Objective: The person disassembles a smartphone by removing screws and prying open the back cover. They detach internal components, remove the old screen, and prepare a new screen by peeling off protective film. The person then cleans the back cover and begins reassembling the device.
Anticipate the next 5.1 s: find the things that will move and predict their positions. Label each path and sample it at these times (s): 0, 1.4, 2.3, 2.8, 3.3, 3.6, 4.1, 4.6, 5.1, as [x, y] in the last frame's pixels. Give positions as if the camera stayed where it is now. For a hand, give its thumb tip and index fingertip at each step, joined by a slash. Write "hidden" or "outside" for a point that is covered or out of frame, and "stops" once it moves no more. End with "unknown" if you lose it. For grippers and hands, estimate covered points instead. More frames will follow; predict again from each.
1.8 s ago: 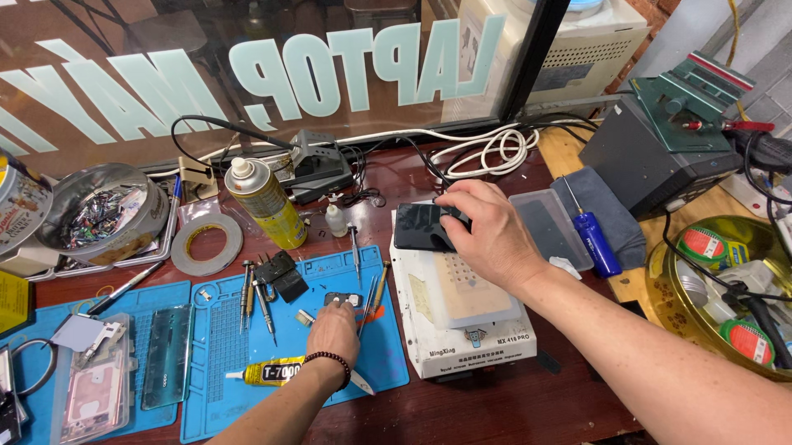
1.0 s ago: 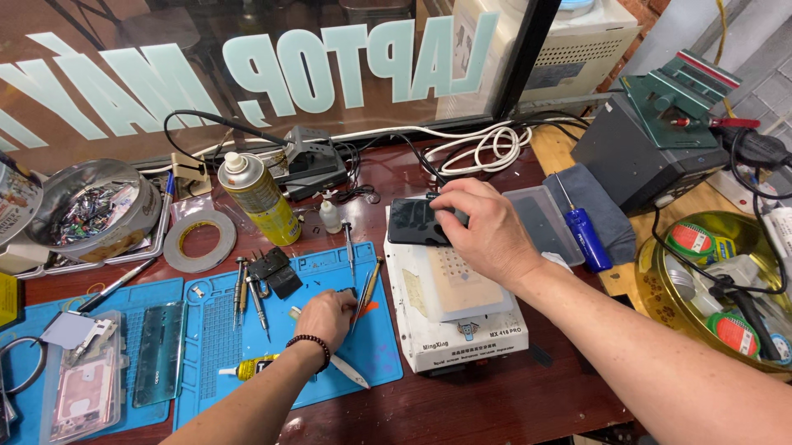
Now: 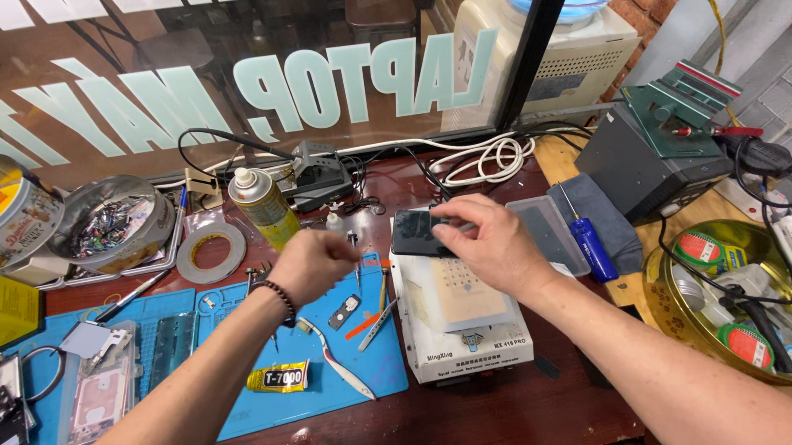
black phone body: [427, 234] [449, 232] [462, 243] [461, 246] [460, 245] [456, 244] [444, 240] [440, 244] [447, 235]
phone screen panel with silver back: [427, 232] [449, 233] [462, 246] [461, 248] [460, 247] [456, 246] [444, 242] [440, 247] [447, 238]
orange plastic pry tool: [370, 262] [494, 190] [481, 229] [479, 233] hidden hidden hidden hidden [468, 217]
double-edge razor blade: hidden [443, 199] [451, 217] [452, 220] [448, 209] [440, 202] [413, 204] [434, 225] hidden
left hand: [349, 266]/[353, 260] [424, 230]/[393, 207] [449, 219]/[437, 218] [450, 221]/[435, 220] [444, 211]/[436, 216] [437, 205]/[428, 214] [407, 204]/[398, 211] [438, 227]/[409, 215] [410, 208]/[407, 226]
right hand: [437, 227]/[433, 214] [505, 194]/[503, 190] [495, 241]/[493, 230] [491, 245]/[492, 239] [479, 236]/[491, 233] [470, 236]/[481, 229] [477, 230]/[476, 229] [478, 240]/[477, 237] [473, 219]/[478, 214]

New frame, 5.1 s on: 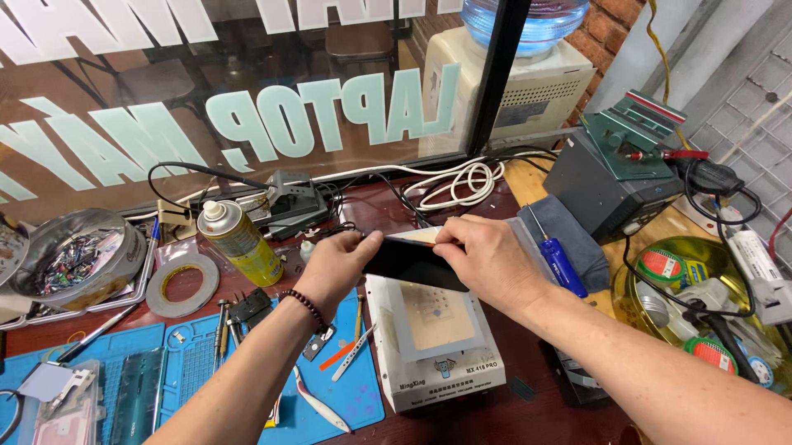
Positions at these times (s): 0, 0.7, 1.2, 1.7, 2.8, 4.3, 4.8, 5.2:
black phone body: [415, 262] [466, 323] [477, 295] [467, 284] [476, 287] [473, 293] [476, 297] [467, 313]
phone screen panel with silver back: [415, 265] [438, 302] [439, 270] [436, 266] [442, 273] [446, 274] [444, 274] [431, 266]
orange plastic pry tool: [432, 245] hidden hidden hidden [497, 276] [465, 312] [465, 287] [464, 269]
left hand: [378, 235]/[378, 253] [454, 268]/[469, 236] [459, 321]/[420, 273] [456, 319]/[418, 267] [443, 311]/[419, 284] [443, 316]/[426, 297] [449, 314]/[424, 289] [426, 281]/[415, 277]
right hand: [437, 246]/[442, 241] [459, 306]/[459, 311] [466, 280]/[465, 286] [472, 257]/[475, 261] [495, 274]/[492, 278] [457, 303]/[458, 306] [484, 269]/[481, 263] [475, 272]/[473, 264]

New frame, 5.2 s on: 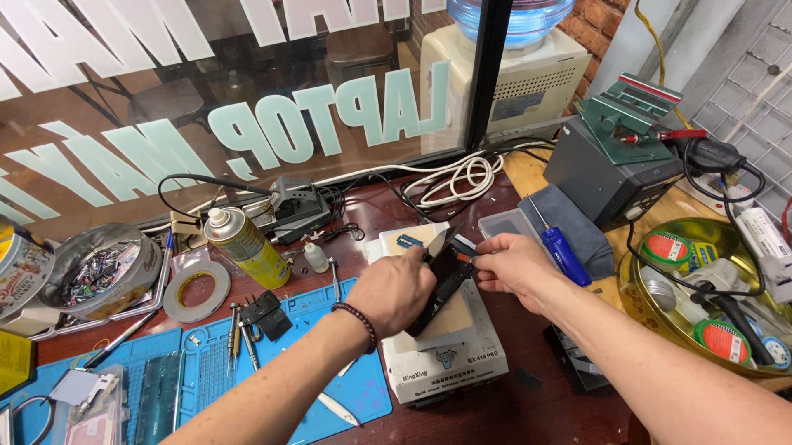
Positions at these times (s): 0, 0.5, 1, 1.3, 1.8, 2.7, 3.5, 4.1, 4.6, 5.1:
black phone body: [441, 286] [394, 289] stops
phone screen panel with silver back: [429, 256] [396, 247] [384, 219] [403, 212] [409, 221] [407, 237] [411, 245] [425, 251] [422, 251] [423, 258]
orange plastic pry tool: [465, 258] [468, 252] [463, 240] [463, 232] [463, 218] [457, 226] [463, 231] [467, 234] [476, 236] hidden
left hand: [424, 270]/[415, 267] [378, 258]/[387, 245] [357, 229]/[378, 216] [376, 226]/[401, 211] [379, 228]/[410, 230] [364, 198]/[384, 189] [364, 207]/[375, 212] [384, 211]/[398, 205] [375, 213]/[386, 216] [377, 219]/[386, 225]
right hand: [476, 261]/[474, 253] [472, 254]/[474, 249] [459, 232]/[447, 233] [431, 219]/[432, 224] [434, 227]/[433, 229] [433, 235]/[425, 237] [440, 242]/[430, 239] [448, 248]/[439, 250] stops

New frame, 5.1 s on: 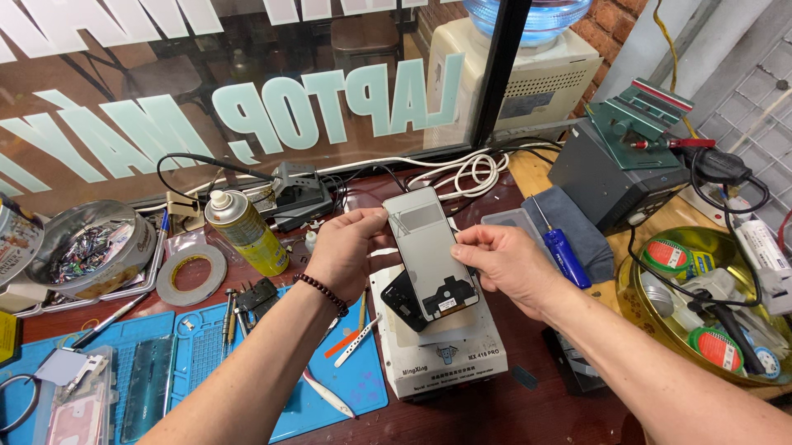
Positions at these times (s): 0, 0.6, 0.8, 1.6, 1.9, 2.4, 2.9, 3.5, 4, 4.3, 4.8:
phone screen panel with silver back: [429, 253] [393, 255] [382, 266] [422, 254] [419, 258] [416, 262] [415, 262] [421, 261] [422, 264] [421, 259] [418, 244]
left hand: [385, 212]/[394, 218] [376, 234]/[387, 226] [369, 243]/[381, 236] [408, 226]/[422, 218] [399, 218]/[409, 215] [397, 212]/[400, 221] [397, 211]/[403, 222] [401, 214]/[410, 220] [403, 223]/[406, 219] [408, 215]/[413, 209] [407, 193]/[435, 193]
right hand: [456, 250]/[447, 249] [497, 218]/[489, 223] [505, 229]/[499, 233] [442, 240]/[447, 244] [440, 245]/[445, 249] [436, 247]/[438, 251] [434, 247]/[436, 251] [441, 244]/[447, 251] [442, 249]/[445, 253] [441, 243]/[444, 251] [440, 226]/[435, 226]

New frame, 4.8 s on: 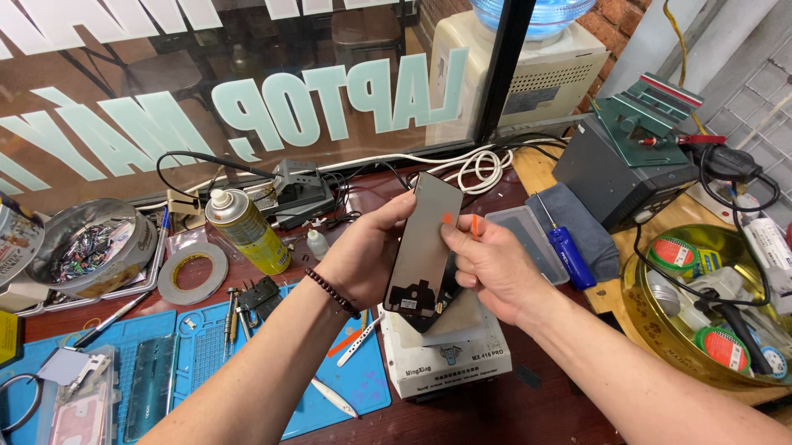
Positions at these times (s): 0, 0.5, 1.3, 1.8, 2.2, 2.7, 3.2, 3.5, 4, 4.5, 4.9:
phone screen panel with silver back: [423, 245] [419, 228] [420, 217] [420, 254] [417, 261] [415, 267] [415, 273] [416, 276] [416, 263] [409, 261] [386, 252]
orange plastic pry tool: [475, 226] [478, 213] [484, 191] [487, 186] [480, 196] [474, 201] [471, 202] [474, 204] [495, 198] [516, 194] [527, 204]
left hand: [412, 193]/[441, 193] [437, 226]/[425, 194] [443, 242]/[417, 202] [433, 215]/[448, 233] [412, 202]/[458, 222] [416, 205]/[463, 233] [410, 216]/[458, 236] [413, 218]/[460, 235] [397, 205]/[457, 224] [387, 202]/[449, 218] [356, 198]/[418, 212]
right hand: [446, 227]/[440, 226] [452, 197]/[448, 199] [461, 203]/[459, 209] [461, 196]/[464, 204] [453, 200]/[451, 177] [452, 197]/[453, 191] [450, 201]/[451, 200] [452, 203]/[450, 199] [470, 188]/[472, 185] [493, 181]/[485, 193] [503, 194]/[502, 199]

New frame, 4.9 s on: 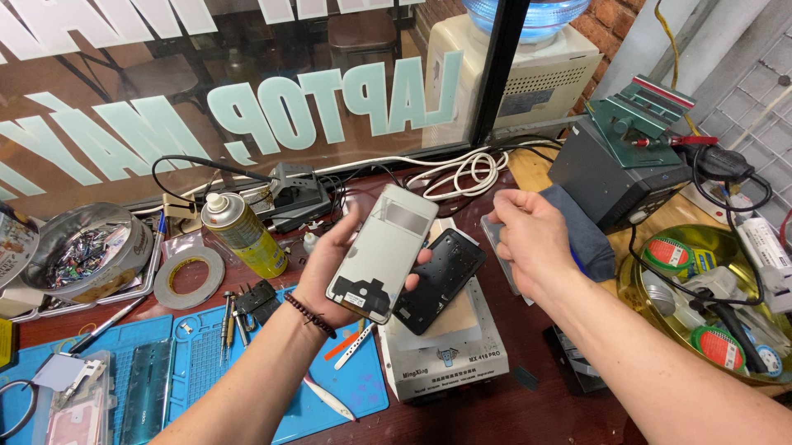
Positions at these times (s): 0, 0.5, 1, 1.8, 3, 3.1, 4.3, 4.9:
phone screen panel with silver back: [382, 253] [309, 275] [310, 315] [169, 308] [135, 256] [153, 248] [373, 229] [394, 216]
orange plastic pry tool: [522, 205] [534, 217] [444, 222] [344, 239] [319, 246] [310, 248] [466, 196] [474, 192]
left hand: [352, 200]/[414, 214] [310, 259]/[333, 261] [294, 283]/[329, 287] [192, 300]/[151, 312] [75, 244]/[142, 217] [93, 234]/[165, 212] [307, 174]/[390, 199] [335, 205]/[372, 210]
right hand: [498, 196]/[497, 200] [509, 209]/[501, 225] [419, 217]/[420, 237] [311, 249]/[325, 264] [293, 250]/[297, 271] [289, 256]/[292, 265] [446, 179]/[425, 180] [435, 206]/[442, 195]

